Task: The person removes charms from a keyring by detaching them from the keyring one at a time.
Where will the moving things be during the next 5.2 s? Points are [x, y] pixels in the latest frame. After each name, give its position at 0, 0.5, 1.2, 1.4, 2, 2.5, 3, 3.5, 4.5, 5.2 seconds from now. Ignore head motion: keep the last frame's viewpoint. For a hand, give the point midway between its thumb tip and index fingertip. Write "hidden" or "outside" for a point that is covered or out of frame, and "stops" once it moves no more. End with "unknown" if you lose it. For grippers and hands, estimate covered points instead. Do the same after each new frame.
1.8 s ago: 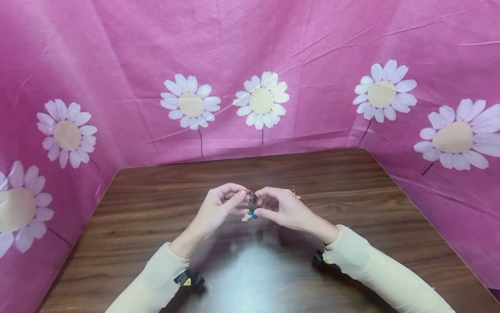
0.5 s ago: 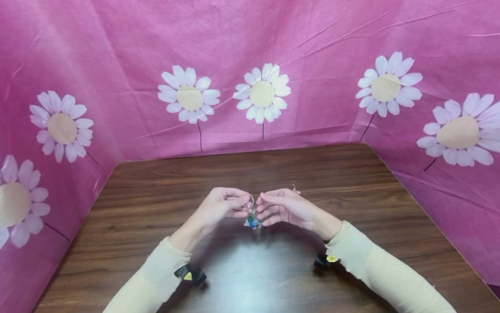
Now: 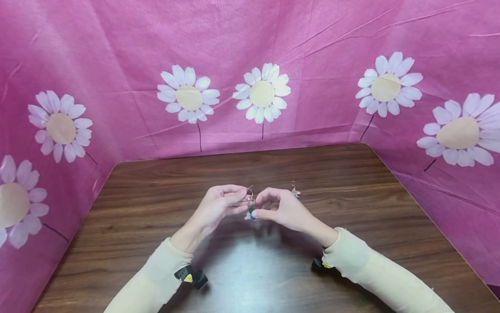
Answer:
blue charm: [254, 215] [255, 211] [257, 206] hidden hidden hidden [269, 197] [269, 194] hidden [252, 215]
green and white charm: [249, 214] [252, 215] [249, 208] [250, 213] [251, 209] [252, 209] [252, 204] [255, 210] [259, 208] [251, 209]
right hand: [259, 212] [262, 210] [255, 209] [256, 208] [259, 200] [260, 200] [259, 201] [261, 201] [263, 199] [260, 206]

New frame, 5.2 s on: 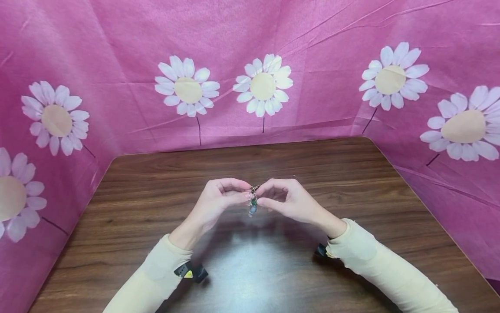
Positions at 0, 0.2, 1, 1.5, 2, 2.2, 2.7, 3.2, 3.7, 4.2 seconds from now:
left hand: [256, 194] [256, 194] [255, 196] [253, 192] [252, 191] [252, 191] [253, 190] [252, 189] [251, 182] [253, 183]

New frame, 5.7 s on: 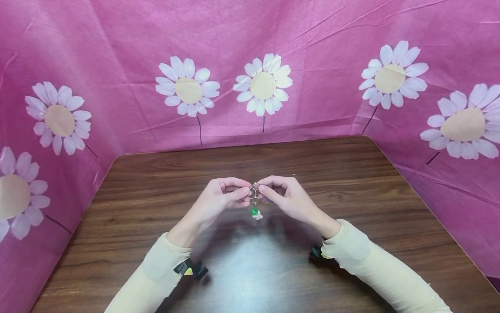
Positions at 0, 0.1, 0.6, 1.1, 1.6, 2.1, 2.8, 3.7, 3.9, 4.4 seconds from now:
left hand: [255, 191] [256, 193] [256, 191] [259, 197] [258, 199] [258, 194] [256, 197] [255, 195] [255, 196] [258, 201]
right hand: [262, 190] [261, 190] [262, 193] [261, 194] [261, 199] [264, 196] [264, 199] stops

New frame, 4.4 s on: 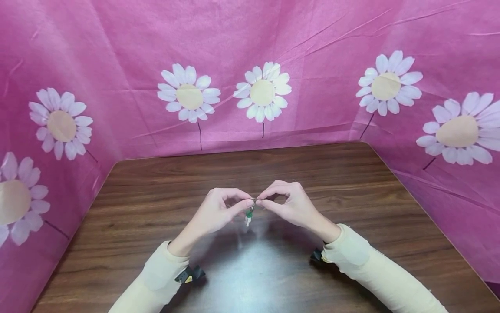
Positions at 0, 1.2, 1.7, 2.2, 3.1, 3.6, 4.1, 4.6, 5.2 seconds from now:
metal keyring with keys: [253, 201] [252, 202] [249, 197] [250, 201] [245, 197] [244, 199] stops
blue charm: hidden [263, 211] [263, 212] [266, 213] [270, 213] [302, 198] [314, 197] stops
green and white charm: [248, 218] [252, 215] [249, 206] [249, 212] [247, 213] [246, 212] [241, 217] stops
left hand: [258, 205] [255, 208] [252, 200] [254, 202] [250, 196] stops
right hand: [262, 204] [261, 203] [260, 204] [262, 205] [267, 204] [302, 189] [314, 189] [315, 186] [312, 183]

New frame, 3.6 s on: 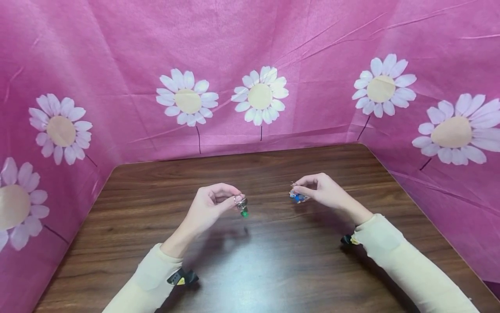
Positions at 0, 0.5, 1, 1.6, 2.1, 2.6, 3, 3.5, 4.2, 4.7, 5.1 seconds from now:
blue charm: [298, 198] [312, 198] stops
green and white charm: [245, 214] [239, 218] [238, 220] [241, 219] [245, 218] [248, 226] [261, 223] [259, 221] [251, 217] [245, 215] [247, 219]
right hand: [299, 191] [312, 190] [313, 188] [310, 185] [296, 187] [251, 220] [258, 214] [260, 213] [255, 211] stops

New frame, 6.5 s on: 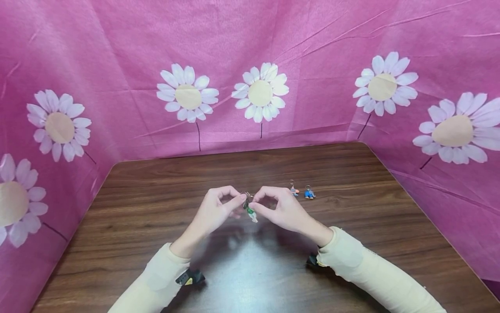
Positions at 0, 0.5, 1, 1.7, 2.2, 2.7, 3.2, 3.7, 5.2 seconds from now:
green and white charm: [252, 214] [255, 210] [254, 211] [258, 209] [250, 217] [261, 216] [257, 208] [259, 206] [260, 218]
right hand: [256, 207] [257, 201] [256, 202] [258, 200] [258, 206] [262, 202] [260, 202] [263, 204] [267, 204]

